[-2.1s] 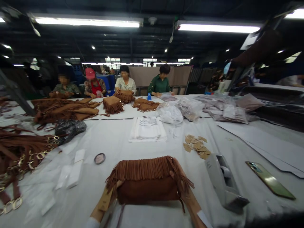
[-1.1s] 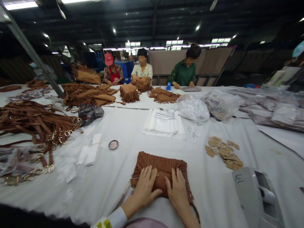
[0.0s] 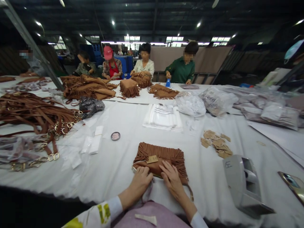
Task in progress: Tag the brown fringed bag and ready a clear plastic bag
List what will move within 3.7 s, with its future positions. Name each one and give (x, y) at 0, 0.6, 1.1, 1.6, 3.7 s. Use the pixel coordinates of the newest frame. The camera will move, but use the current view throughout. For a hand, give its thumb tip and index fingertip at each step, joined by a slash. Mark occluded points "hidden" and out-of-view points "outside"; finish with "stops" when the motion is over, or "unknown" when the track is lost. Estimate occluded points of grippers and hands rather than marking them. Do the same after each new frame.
left hand: (147, 177)/(149, 177) (144, 182)/(148, 169) (140, 173)/(143, 168) (130, 178)/(137, 177) unknown
right hand: (163, 172)/(159, 165) (163, 181)/(156, 173) (162, 178)/(157, 168) (158, 184)/(152, 171) (198, 138)/(196, 140)

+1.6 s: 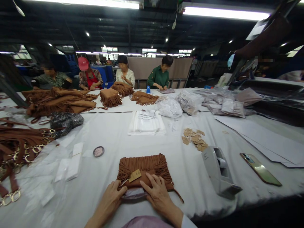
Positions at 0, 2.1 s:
right hand: (147, 193)/(140, 181) (177, 137)/(176, 139)

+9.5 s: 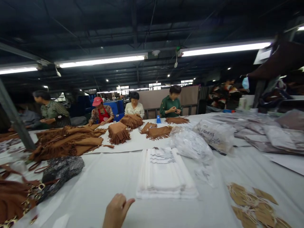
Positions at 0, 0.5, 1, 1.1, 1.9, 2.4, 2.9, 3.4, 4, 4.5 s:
clear plastic bag with printed text: (165, 172) (165, 172) (163, 168) (164, 169) (163, 167) (158, 167) (156, 177) (162, 175) (162, 185) (162, 196)
left hand: (130, 198)/(125, 207) (163, 191)/(161, 179) (159, 178)/(162, 180) (159, 179)/(160, 179) (163, 174)/(161, 170) (141, 168)/(141, 164) (134, 169)/(131, 170) (135, 187)/(137, 187) (133, 205)/(131, 208) (141, 227)/(145, 214)

